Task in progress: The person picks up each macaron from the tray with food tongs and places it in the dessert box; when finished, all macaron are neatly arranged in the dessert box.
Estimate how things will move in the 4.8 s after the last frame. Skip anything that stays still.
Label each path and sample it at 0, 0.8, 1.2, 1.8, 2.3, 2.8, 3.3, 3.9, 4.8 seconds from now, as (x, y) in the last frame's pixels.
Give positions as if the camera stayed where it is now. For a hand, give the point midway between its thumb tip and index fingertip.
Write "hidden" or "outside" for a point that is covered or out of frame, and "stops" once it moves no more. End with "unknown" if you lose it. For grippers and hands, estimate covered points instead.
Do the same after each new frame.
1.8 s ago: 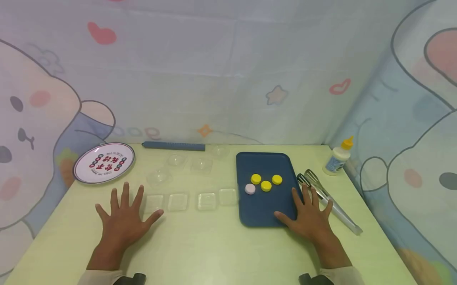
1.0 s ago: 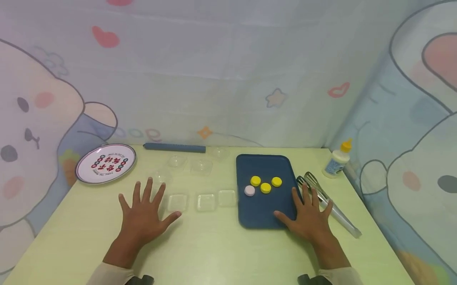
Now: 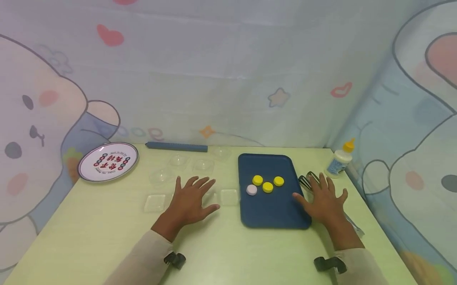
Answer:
metal food tongs: (326, 199) (326, 199) (322, 194) (322, 193) (318, 189) (314, 189) (306, 190) (304, 192) (302, 191)
left hand: (216, 189) (227, 189) stops
right hand: (296, 181) (309, 184) (311, 188) (312, 186) (307, 181) (304, 182) (298, 187) stops

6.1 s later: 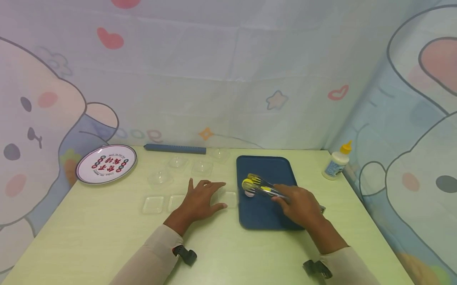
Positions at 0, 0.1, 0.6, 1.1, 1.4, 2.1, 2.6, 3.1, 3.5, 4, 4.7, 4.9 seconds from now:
metal food tongs: (276, 193) (273, 194) (261, 196) (256, 194) (254, 194) (251, 195) (251, 194) (258, 191) (265, 189) (276, 188) (290, 193) (290, 194)
yellow macaron: (248, 184) (245, 186) (233, 191) (229, 193) (227, 194) stops
right hand: (269, 189) (266, 191) (255, 194) (249, 193) (247, 193) (245, 195) (247, 195) (252, 190) (259, 186) (270, 185) (282, 189) (282, 190)

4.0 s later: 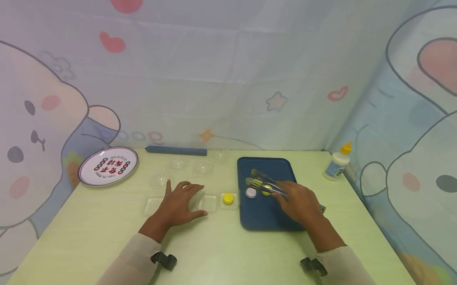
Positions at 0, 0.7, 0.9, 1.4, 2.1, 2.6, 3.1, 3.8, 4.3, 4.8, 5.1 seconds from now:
metal food tongs: (276, 188) (290, 193) (291, 195) (291, 197) (290, 197) (290, 197) (288, 191) (279, 187) (270, 186) (255, 189) (249, 191)
yellow macaron: (266, 191) (266, 191) (266, 191) (266, 191) (268, 190) (268, 189) (265, 181) (254, 177) (243, 179) (229, 182) (224, 185)
right hand: (270, 186) (283, 189) (283, 190) (283, 194) (283, 194) (283, 194) (281, 188) (272, 184) (263, 185) (250, 187) (244, 189)

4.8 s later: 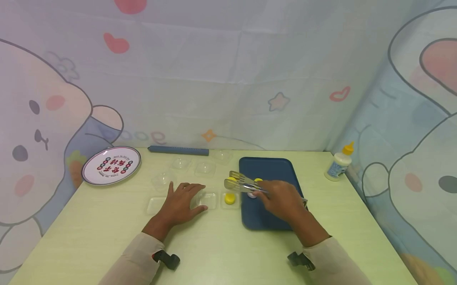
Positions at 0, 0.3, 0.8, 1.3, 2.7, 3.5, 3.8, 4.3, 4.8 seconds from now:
metal food tongs: (257, 188) (251, 191) (241, 192) (234, 195) (227, 196) (234, 195) (241, 193) (259, 192) (274, 190)
yellow macaron: (231, 182) (225, 185) (215, 189) (209, 193) (206, 197) stops
right hand: (252, 187) (246, 189) (237, 190) (230, 194) (227, 197) (230, 193) (236, 190) (253, 191) (268, 187)

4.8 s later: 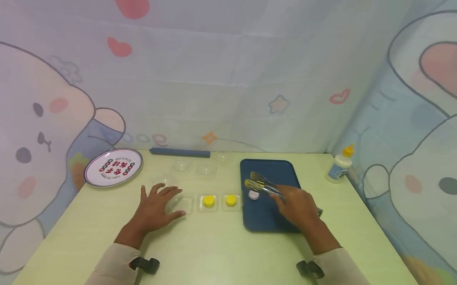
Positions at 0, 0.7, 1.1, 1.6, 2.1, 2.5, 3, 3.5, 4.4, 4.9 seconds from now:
metal food tongs: (275, 192) (282, 192) (281, 192) (281, 195) (281, 194) (278, 190) (270, 189) (256, 191) (223, 195) (214, 196)
yellow macaron: (259, 184) (259, 184) (259, 184) (260, 185) (260, 183) (256, 180) (246, 181) (232, 181) (196, 191) (187, 194)
right hand: (269, 189) (276, 189) (277, 190) (276, 192) (276, 192) (273, 189) (265, 188) (252, 188) (221, 196) (213, 197)

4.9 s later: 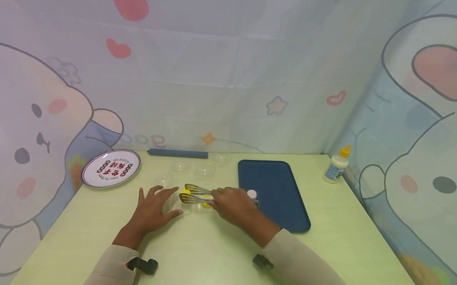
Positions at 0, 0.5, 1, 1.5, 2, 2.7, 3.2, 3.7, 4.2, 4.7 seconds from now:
metal food tongs: (212, 196) (205, 198) (203, 199) (202, 198) (202, 198) (219, 193) (231, 192) (250, 194) (270, 196) (277, 198)
left hand: (182, 195) (181, 195) (181, 195) (181, 195) (181, 195) (170, 197) (160, 199) stops
right hand: (211, 197) (206, 199) (203, 199) (202, 198) (202, 198) (216, 192) (228, 192) (245, 191) (264, 192) (271, 193)

